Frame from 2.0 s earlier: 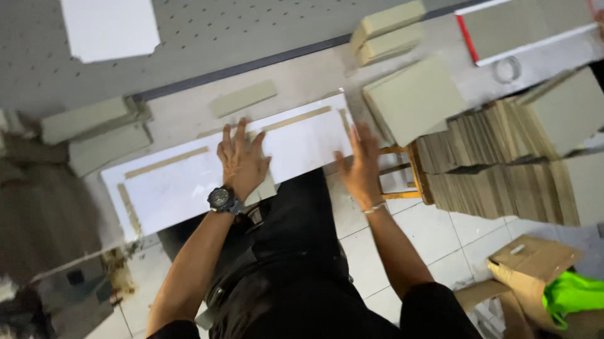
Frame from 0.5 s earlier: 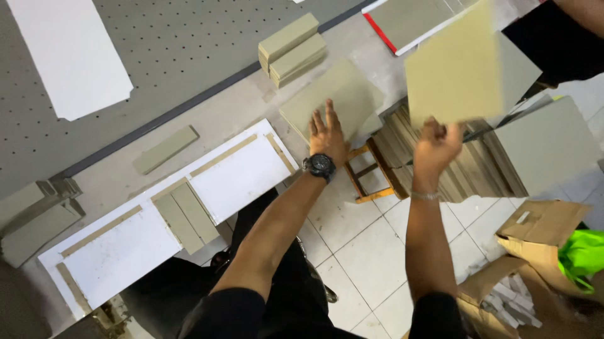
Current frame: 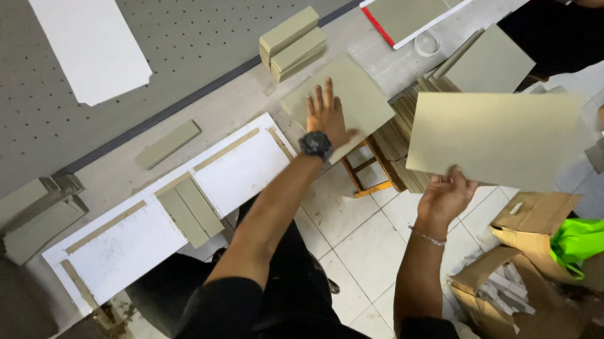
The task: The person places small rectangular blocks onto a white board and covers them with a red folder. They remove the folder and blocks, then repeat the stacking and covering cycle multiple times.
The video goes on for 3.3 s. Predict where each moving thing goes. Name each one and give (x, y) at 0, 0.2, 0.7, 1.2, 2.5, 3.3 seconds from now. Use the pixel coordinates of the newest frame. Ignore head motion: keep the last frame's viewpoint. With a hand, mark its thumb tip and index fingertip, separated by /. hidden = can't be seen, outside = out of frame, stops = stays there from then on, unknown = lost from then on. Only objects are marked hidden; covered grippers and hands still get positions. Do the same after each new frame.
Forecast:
large grey cardboard panel: (495, 139) (481, 162) (461, 170) (240, 198) (233, 180) (231, 180)
large grey cardboard panel: (340, 104) (337, 103) (316, 94) (105, 224) (122, 257) (125, 256)
left hand: (356, 137)/(335, 101) (354, 125)/(346, 103) (301, 99)/(321, 77) (111, 259)/(131, 235) (144, 281)/(147, 260) (150, 222)/(122, 209)
right hand: (453, 167)/(462, 174) (448, 184)/(456, 189) (433, 191)/(444, 185) (266, 207)/(242, 207) (249, 217)/(226, 192) (211, 194)/(203, 170)

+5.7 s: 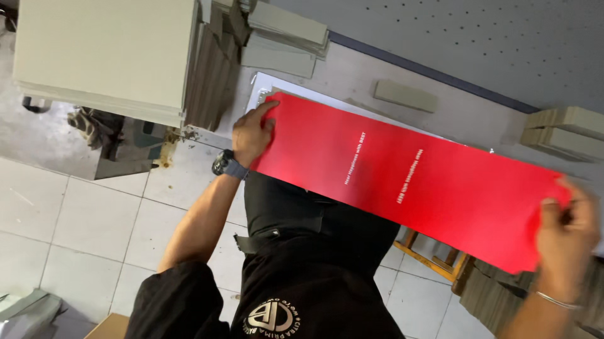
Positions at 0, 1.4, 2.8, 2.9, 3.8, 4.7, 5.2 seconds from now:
red cover sheet with white back: (401, 179) (358, 160) (369, 160) (368, 159) (362, 157) (361, 154) (412, 90)
left hand: (270, 122)/(276, 102) (264, 120)/(267, 100) (283, 115)/(273, 98) (282, 113)/(274, 98) (281, 113)/(273, 98) (276, 159)/(289, 144) (262, 27)/(267, 8)
right hand: (552, 203)/(559, 182) (468, 175)/(476, 164) (321, 141)/(348, 117) (286, 137)/(307, 110) (340, 145)/(367, 124) (434, 212)/(435, 191) (555, 142)/(576, 117)

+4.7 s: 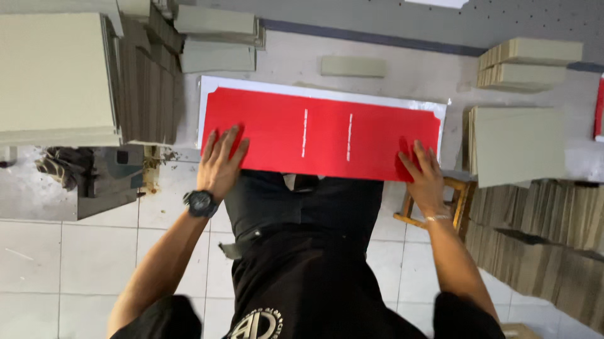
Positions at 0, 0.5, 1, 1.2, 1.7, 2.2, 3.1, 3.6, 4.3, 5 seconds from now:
large grey cardboard panel: hidden (437, 77) outside stops
large grey cardboard panel: hidden (243, 60) (505, 1) stops
red cover sheet with white back: (323, 135) (343, 61) (545, 15) stops
narrow grey cardboard strip: hidden (333, 64) (540, 11) stops
narrow grey cardboard strip: hidden (360, 68) (556, 15) stops
narrow grey cardboard strip: hidden hidden hidden hidden (346, 66) (321, 140) (325, 132) stops
narrow grey cardboard strip: hidden hidden hidden (353, 68) (360, 57) (347, 146) (342, 134) stops
large grey cardboard panel: (518, 146) (518, 146) (518, 146) (518, 146) (518, 146) (518, 146) (518, 146) (518, 146) (518, 146) (549, 145)
left hand: (240, 157)/(247, 140) (177, 28)/(178, 9) outside (300, 41)/(293, 29) (334, 80)/(333, 74) (315, 137)/(313, 139) (333, 144)/(330, 110) (333, 144)/(331, 109) (465, 157)/(479, 131) (502, 124)/(533, 104)
right hand: (408, 175)/(403, 153) (491, 77)/(505, 47) outside (367, 72)/(369, 48) (361, 83)/(371, 62) (349, 143)/(352, 144) (343, 130)/(346, 112) (345, 130)/(353, 110) (511, 190)/(547, 166) (552, 181)/(561, 166)

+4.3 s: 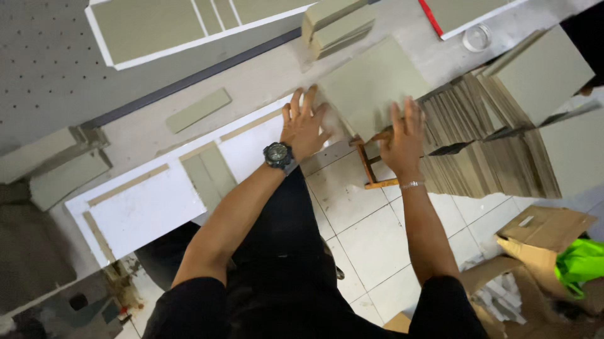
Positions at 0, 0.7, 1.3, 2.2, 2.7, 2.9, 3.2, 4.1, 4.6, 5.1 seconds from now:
large grey cardboard panel: (375, 87) (389, 82) (483, 123) (263, 165) (263, 155) (260, 157) (252, 160) (257, 158) (261, 154) (253, 160)
large grey cardboard panel: hidden hidden (376, 81) (137, 219) (142, 224) (143, 220) stops
left hand: (331, 133)/(325, 106) (338, 90)/(343, 62) (370, 114)/(372, 94) (132, 259)/(153, 238) (139, 264)/(159, 244) (141, 257)/(159, 240) (139, 255)/(158, 237) (177, 228)/(161, 207) (188, 187)/(166, 166) (177, 186)/(154, 166)
right hand: (386, 136)/(393, 102) (410, 109)/(403, 95) (468, 159)/(461, 164) (274, 191)/(252, 183) (273, 179)/(252, 176) (270, 188)/(245, 179) (214, 202)/(195, 185) (229, 162)/(220, 141) (237, 165)/(232, 143) (226, 173)/(215, 152)

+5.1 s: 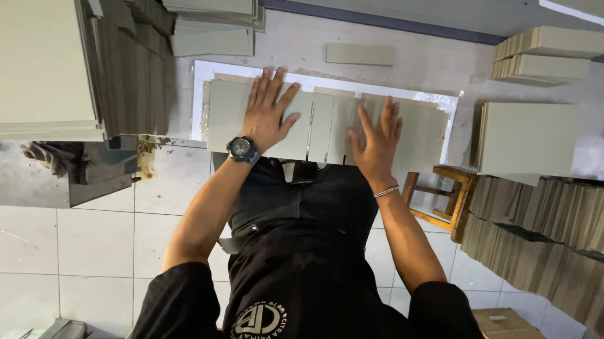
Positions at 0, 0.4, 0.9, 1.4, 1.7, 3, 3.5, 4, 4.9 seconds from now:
red cover sheet with white back: hidden hidden hidden outside outside hidden hidden (380, 134) (339, 136)
left hand: (301, 113)/(299, 83) (300, 111)/(299, 88) (298, 110)/(297, 91) (290, 105)/(289, 96) (288, 103)/(287, 94) (282, 113)/(285, 99) (283, 55)/(260, 62) (225, 110)/(216, 91) (216, 109)/(225, 87)
right hand: (350, 131)/(359, 106) (335, 134)/(341, 112) (333, 96)/(346, 66) outside outside unknown

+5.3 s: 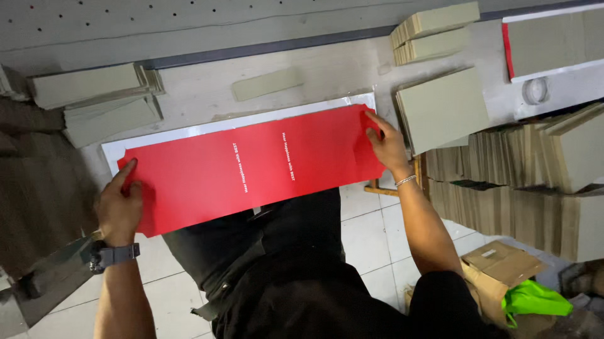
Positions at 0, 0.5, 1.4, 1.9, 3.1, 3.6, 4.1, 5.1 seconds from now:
red cover sheet with white back: (257, 165) (259, 163) (263, 165) (258, 171) (256, 175) (260, 154) outside outside
narrow grey cardboard strip: (268, 83) (268, 83) (268, 83) (268, 83) (268, 83) (268, 83) (268, 83) (271, 68)
left hand: (133, 184)/(132, 161) (132, 185)/(133, 161) (151, 170)/(136, 158) (151, 170)/(137, 160) (208, 213)/(196, 185) (109, 163)/(119, 149) outside (259, 109)/(256, 101)
right hand: (369, 130)/(367, 111) (367, 129)/(364, 110) (177, 181)/(179, 147) (322, 135)/(342, 110) (342, 176)/(345, 149) (401, 100)/(409, 87) (337, 21)/outside (291, 85)/(292, 64)

